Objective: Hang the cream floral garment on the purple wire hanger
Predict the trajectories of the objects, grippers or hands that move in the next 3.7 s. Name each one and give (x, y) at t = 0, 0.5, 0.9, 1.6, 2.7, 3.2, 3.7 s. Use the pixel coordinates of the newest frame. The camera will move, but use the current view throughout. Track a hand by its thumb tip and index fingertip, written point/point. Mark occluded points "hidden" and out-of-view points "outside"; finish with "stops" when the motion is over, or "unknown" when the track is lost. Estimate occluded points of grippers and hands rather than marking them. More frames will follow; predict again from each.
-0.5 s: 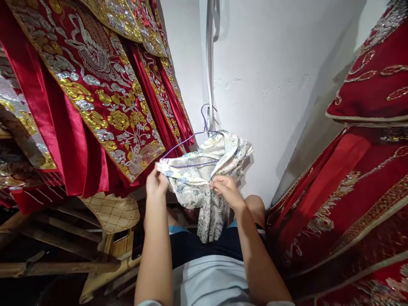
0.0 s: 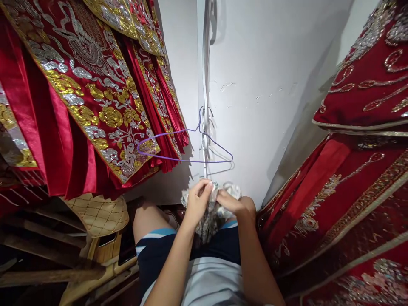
cream floral garment: (209, 212) (210, 223) (207, 224) (202, 203) (204, 191) (208, 184) (204, 186)
purple wire hanger: (194, 143) (194, 143) (194, 143) (194, 143) (204, 140) (207, 132) (204, 137)
left hand: (210, 183)/(211, 187) (202, 213)/(207, 211) (171, 227)/(172, 229) (162, 194)/(165, 194) (178, 145)/(177, 146) (162, 150)/(163, 150) (166, 163)/(164, 159)

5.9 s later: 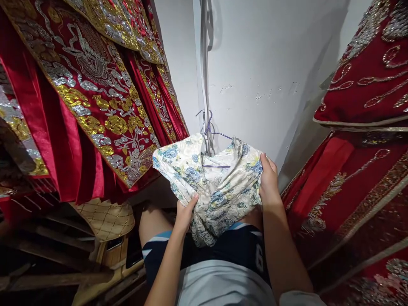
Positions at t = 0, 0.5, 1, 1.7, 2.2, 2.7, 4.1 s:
cream floral garment: (209, 185) (199, 181) (200, 176) (210, 177) (206, 182) (211, 188) (198, 197)
left hand: (198, 194)/(194, 188) (201, 209)/(200, 204) (198, 206)/(190, 197) (215, 192)/(218, 191) (186, 138)/(188, 141) unknown
right hand: (262, 154)/(255, 154) (211, 194)/(214, 202) (207, 202)/(211, 207) (212, 142)/(211, 150) unknown

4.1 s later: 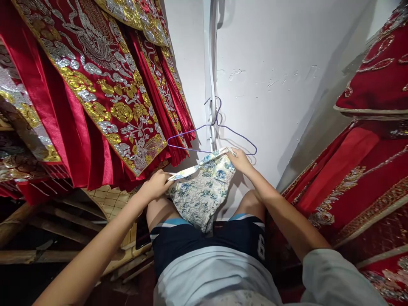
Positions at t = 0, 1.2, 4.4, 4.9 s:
cream floral garment: (203, 189) (216, 185) (197, 174) (209, 172)
left hand: (174, 179)/(173, 184) (196, 139)/(192, 144) unknown
right hand: (227, 152)/(224, 155) (249, 154)/(260, 138) (214, 191)/(215, 198) (212, 194)/(211, 200)

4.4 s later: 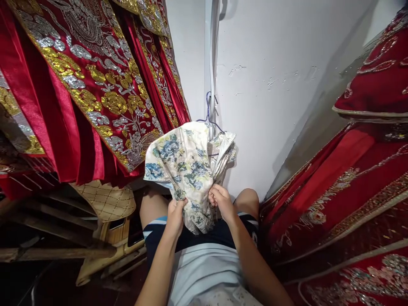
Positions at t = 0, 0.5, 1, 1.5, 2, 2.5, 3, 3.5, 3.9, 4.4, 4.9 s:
cream floral garment: (193, 172) (205, 169) (203, 168) (204, 172) (212, 170) (224, 188) (218, 214) (199, 188) (203, 189) (206, 186) (211, 181)
purple wire hanger: (209, 129) (204, 133) (204, 133) (204, 133) (204, 133) (204, 133) (204, 133) (204, 133) (204, 133) (217, 133) (213, 130)
right hand: (210, 188)/(211, 195) (208, 192)/(206, 198) (211, 133)/(208, 138) (208, 153)/(208, 158) (211, 181)/(212, 187) (204, 194)/(203, 185) (221, 195)/(217, 190) (221, 159)/(215, 149) (231, 157)/(235, 161) (227, 158)/(231, 163) (241, 146)/(247, 133)

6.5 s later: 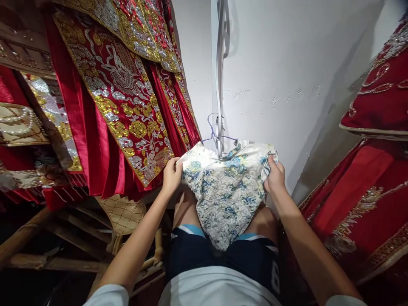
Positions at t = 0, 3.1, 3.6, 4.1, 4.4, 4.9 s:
cream floral garment: (224, 189) (212, 184) (214, 184) (213, 189) (212, 187) (217, 180)
purple wire hanger: (215, 142) (218, 150) (220, 149) (220, 150) (220, 149) (223, 147)
left hand: (181, 162)/(182, 161) (199, 195)/(201, 194) (209, 208)/(210, 211) (194, 203)/(193, 209) (190, 205)/(189, 208) (224, 205)/(223, 203)
right hand: (269, 153)/(264, 153) (261, 188)/(267, 185) (220, 197)/(222, 204) (228, 195)/(234, 204) (225, 197)/(229, 205) (221, 202)/(224, 206)

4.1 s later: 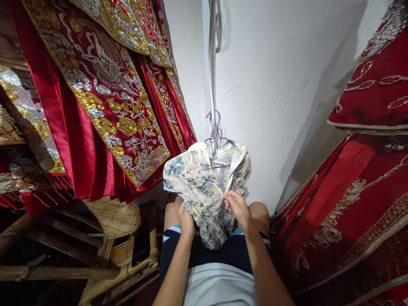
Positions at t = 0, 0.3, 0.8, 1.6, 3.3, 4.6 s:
cream floral garment: (208, 187) (207, 185) (212, 178) (215, 187) (226, 187) (229, 237)
left hand: (189, 202)/(188, 208) (185, 204)/(184, 207) (219, 203)/(218, 201) (205, 175)/(206, 169) unknown
right hand: (223, 193)/(229, 202) (220, 195)/(224, 202) (216, 200)/(219, 203) (209, 153)/(211, 156) (234, 193)/(239, 198) unknown

